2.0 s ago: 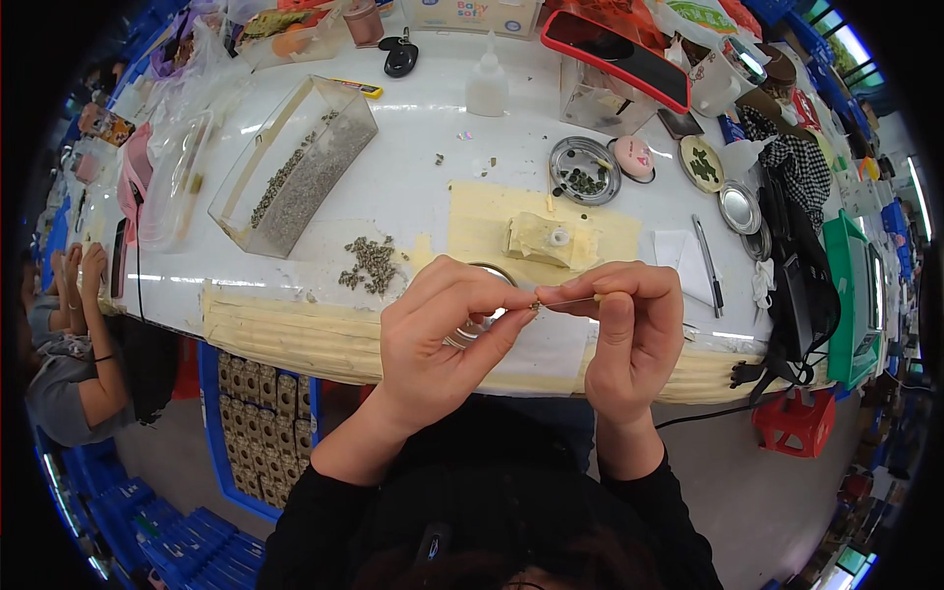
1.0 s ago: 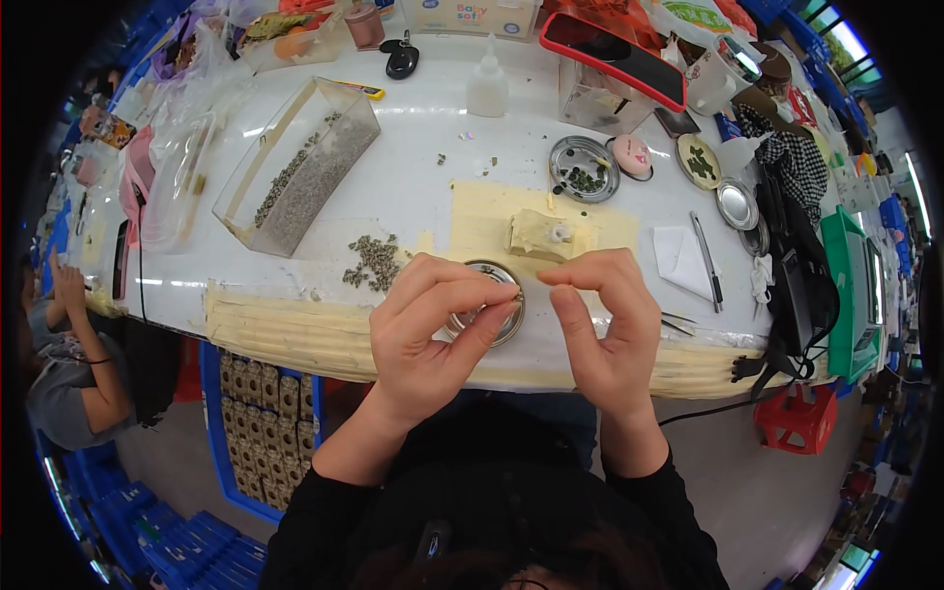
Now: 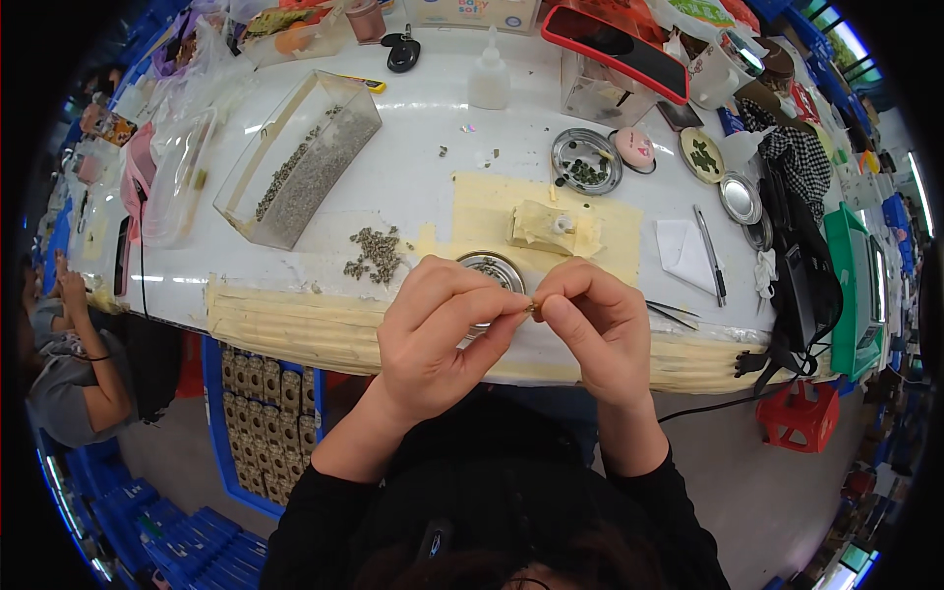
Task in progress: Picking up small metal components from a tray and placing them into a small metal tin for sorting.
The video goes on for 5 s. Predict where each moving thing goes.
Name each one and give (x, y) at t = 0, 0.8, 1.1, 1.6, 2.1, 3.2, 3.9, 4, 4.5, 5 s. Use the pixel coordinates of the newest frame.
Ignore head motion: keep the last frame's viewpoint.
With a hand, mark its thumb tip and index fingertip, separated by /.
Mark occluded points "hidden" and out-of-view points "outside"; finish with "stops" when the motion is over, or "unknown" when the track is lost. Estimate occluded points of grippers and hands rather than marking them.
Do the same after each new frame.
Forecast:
small metal component: (533, 307) (527, 311) (523, 303) (524, 305) (520, 309) (509, 320) (513, 320) stops
left hand: (512, 309)/(518, 298) (508, 319)/(511, 303) (505, 309)/(509, 298) (503, 312)/(506, 299) (506, 315)/(505, 303) (493, 328)/(502, 316) (496, 326)/(502, 314) (498, 331)/(504, 320) (503, 326)/(509, 312) (498, 333)/(514, 311)
right hand: (540, 309)/(539, 302) (535, 307)/(522, 306) (526, 311)/(533, 301) (534, 305)/(524, 301) (531, 304)/(513, 305) (515, 328)/(523, 315) (517, 324)/(526, 319) (519, 331)/(519, 322) (526, 319)/(523, 316) (521, 329)/(534, 324)

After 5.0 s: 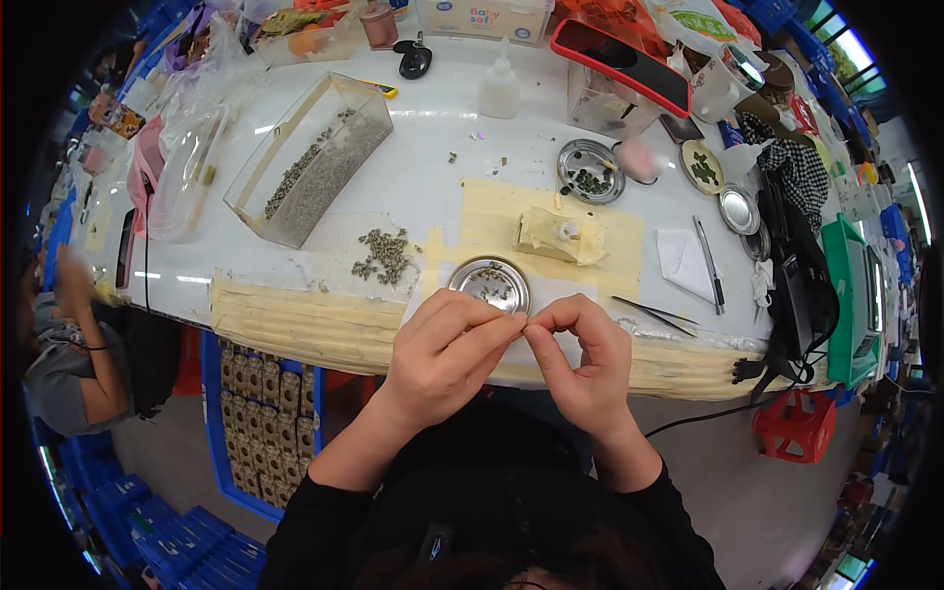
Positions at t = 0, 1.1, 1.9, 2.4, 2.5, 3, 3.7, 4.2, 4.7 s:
left hand: (503, 335)/(520, 313) (517, 332)/(524, 317) (504, 328)/(520, 314) (511, 339)/(525, 324) (512, 341)/(526, 327) (489, 347)/(511, 313) (501, 337)/(524, 317) stops

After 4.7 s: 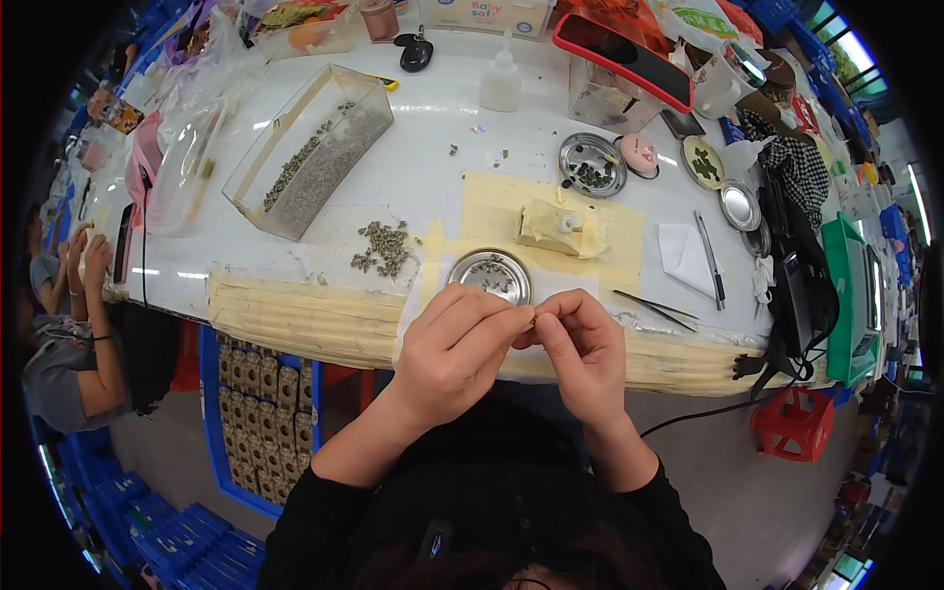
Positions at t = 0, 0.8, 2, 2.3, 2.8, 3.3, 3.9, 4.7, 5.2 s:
small metal component: (534, 317) (536, 320) (534, 318) (531, 315) (533, 327) (534, 322) (532, 318) (526, 318) (518, 359)
left hand: (502, 328)/(523, 307) (506, 333)/(528, 311) (517, 325)/(527, 309) (507, 320)/(522, 300) (508, 333)/(527, 317) (520, 326)/(527, 308) (517, 324)/(521, 309) (507, 326)/(516, 307) (500, 365)/(509, 351)
right hand: (539, 320)/(533, 318) (542, 318)/(534, 319) (543, 311)/(527, 317) (537, 319)/(533, 314) (539, 330)/(533, 325) (541, 328)/(532, 319) (539, 325)/(533, 317) (528, 327)/(535, 315) (525, 353)/(513, 356)

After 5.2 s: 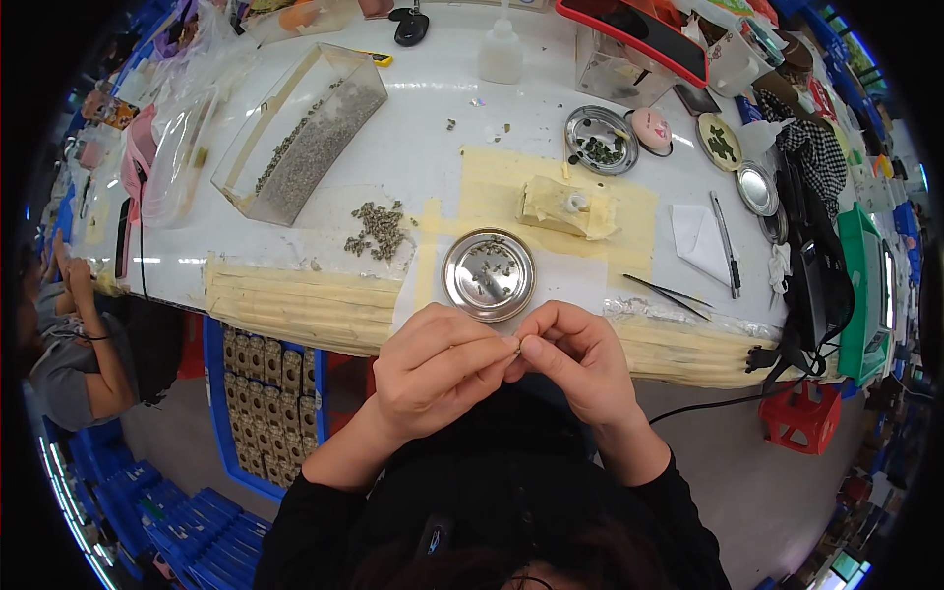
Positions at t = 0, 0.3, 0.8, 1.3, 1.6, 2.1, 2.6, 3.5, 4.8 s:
small metal component: (519, 348) (522, 345) (525, 333) (527, 324) (523, 325) (520, 332) (523, 353) (515, 334) (526, 332)
left hand: (501, 354)/(509, 341) (505, 354)/(513, 338) (510, 341)/(518, 322) (511, 331)/(517, 312) (505, 336)/(513, 315) (501, 344)/(509, 327) (510, 356)/(517, 343) (498, 342)/(504, 322) (510, 344)/(511, 325)
right hand: (527, 342)/(514, 344) (526, 335)/(514, 340) (535, 330)/(522, 333) (538, 320)/(524, 321) (528, 331)/(527, 321) (520, 338)/(523, 331) (528, 340)/(516, 346) (524, 340)/(524, 330) (533, 330)/(519, 325)

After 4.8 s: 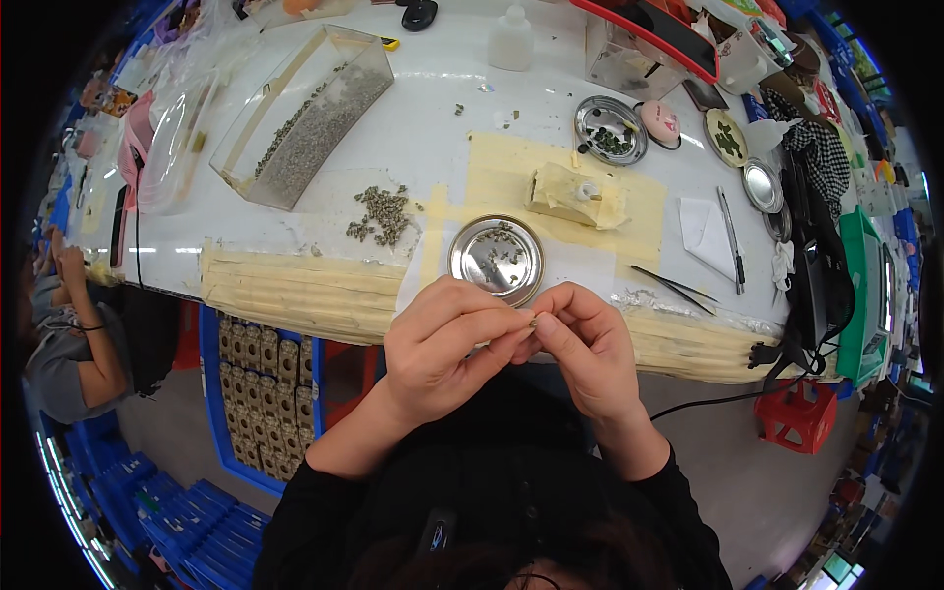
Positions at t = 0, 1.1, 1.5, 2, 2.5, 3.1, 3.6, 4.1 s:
left hand: (517, 334)/(520, 314) (513, 323)/(518, 308) (512, 324)/(516, 309) (518, 336)/(526, 322) (515, 330)/(523, 315) (516, 321)/(523, 305) (515, 309)/(520, 302) (532, 323)/(535, 316)
right hand: (541, 319)/(527, 315) (533, 323)/(533, 310) (531, 321)/(531, 309) (544, 323)/(529, 321) (543, 316)/(529, 314) (543, 306)/(532, 306) (537, 315)/(540, 305) (556, 312)/(542, 301)

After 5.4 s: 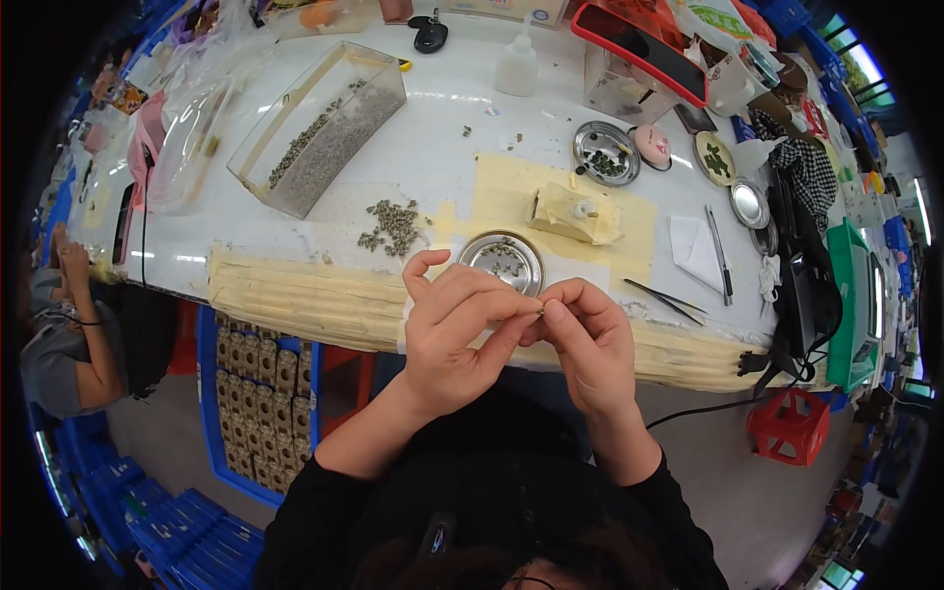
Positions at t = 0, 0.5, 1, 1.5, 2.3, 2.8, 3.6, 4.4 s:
small metal component: (541, 310) (502, 293) (525, 308) (482, 261) hidden hidden hidden hidden
left hand: (522, 316)/(529, 310) (488, 301)/(492, 296) (510, 317)/(511, 310) (470, 272)/(475, 265) (402, 228)/(402, 217) (423, 218)/(424, 211) (312, 178)/(348, 120) (329, 113)/(302, 141)
right hand: (549, 306)/(535, 305) (566, 306)/(557, 294) (534, 320)/(534, 306) (554, 302)/(559, 296) (555, 303)/(559, 297) unknown

